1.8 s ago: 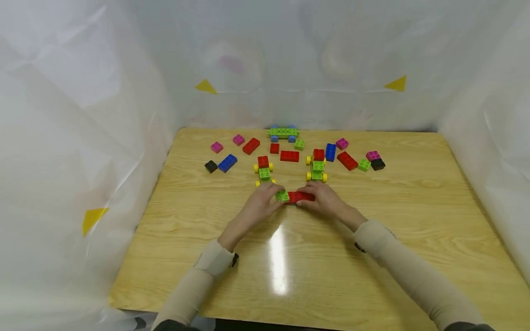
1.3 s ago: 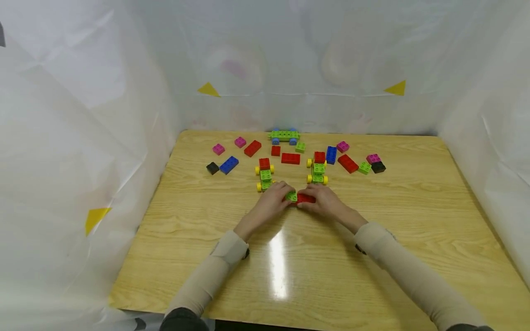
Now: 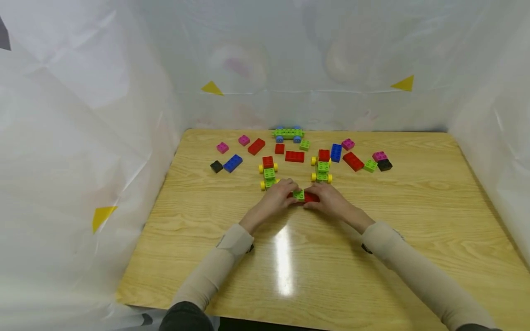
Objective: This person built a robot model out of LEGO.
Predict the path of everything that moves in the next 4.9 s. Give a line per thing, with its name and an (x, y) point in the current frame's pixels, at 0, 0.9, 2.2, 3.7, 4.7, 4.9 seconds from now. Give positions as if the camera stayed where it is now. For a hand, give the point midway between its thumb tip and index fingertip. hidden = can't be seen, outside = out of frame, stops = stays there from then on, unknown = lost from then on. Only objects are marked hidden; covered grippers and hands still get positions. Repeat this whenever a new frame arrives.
left hand: (302, 197) (304, 196) (305, 197) (287, 193) (219, 167) (219, 166)

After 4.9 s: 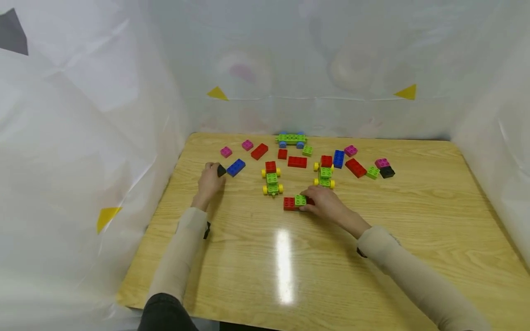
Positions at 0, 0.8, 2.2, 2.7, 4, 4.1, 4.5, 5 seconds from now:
black square brick: (220, 170) (256, 182) (282, 200) stops
left hand: (223, 170) (262, 183) (289, 202) stops

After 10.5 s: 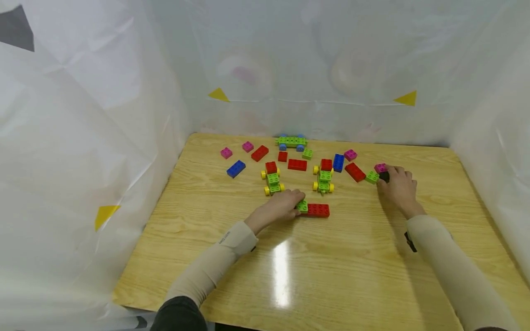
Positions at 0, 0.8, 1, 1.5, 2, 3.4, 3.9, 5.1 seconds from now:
green square brick: (373, 177) (370, 184) (368, 190) (345, 198) (315, 207) (312, 205) (312, 206) (314, 209)
right hand: (384, 174) (373, 187) (370, 193) (348, 200) (316, 208) (313, 207) (314, 211) (382, 167)

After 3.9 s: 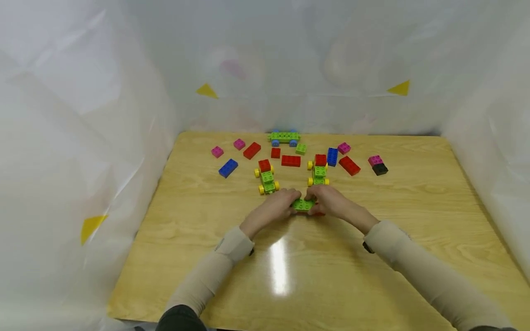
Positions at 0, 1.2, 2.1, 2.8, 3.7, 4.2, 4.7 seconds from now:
black square brick: (380, 169) (377, 171) (374, 175) (326, 207) stops
left hand: (300, 207) (300, 210) (300, 209) (310, 208) stops
right hand: (310, 209) (377, 161) (377, 178) (326, 208) stops

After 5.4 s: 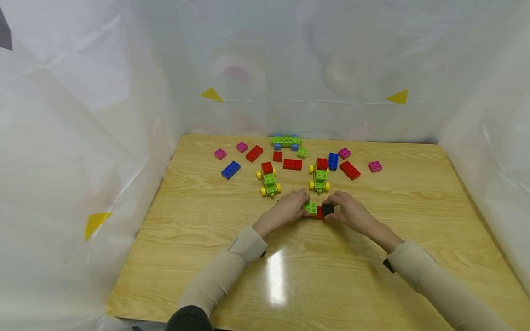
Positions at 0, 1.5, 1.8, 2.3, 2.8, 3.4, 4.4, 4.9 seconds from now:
blue rectangular brick: (230, 169) (230, 169) (230, 169) (230, 169) (230, 169) (230, 169) (233, 167) (295, 202)
left hand: (312, 210) (311, 209) (311, 209) (311, 210) (311, 210) (260, 190) (237, 167) (300, 202)
right hand: (327, 212) (325, 211) (325, 211) (325, 212) (319, 212) (317, 212) stops

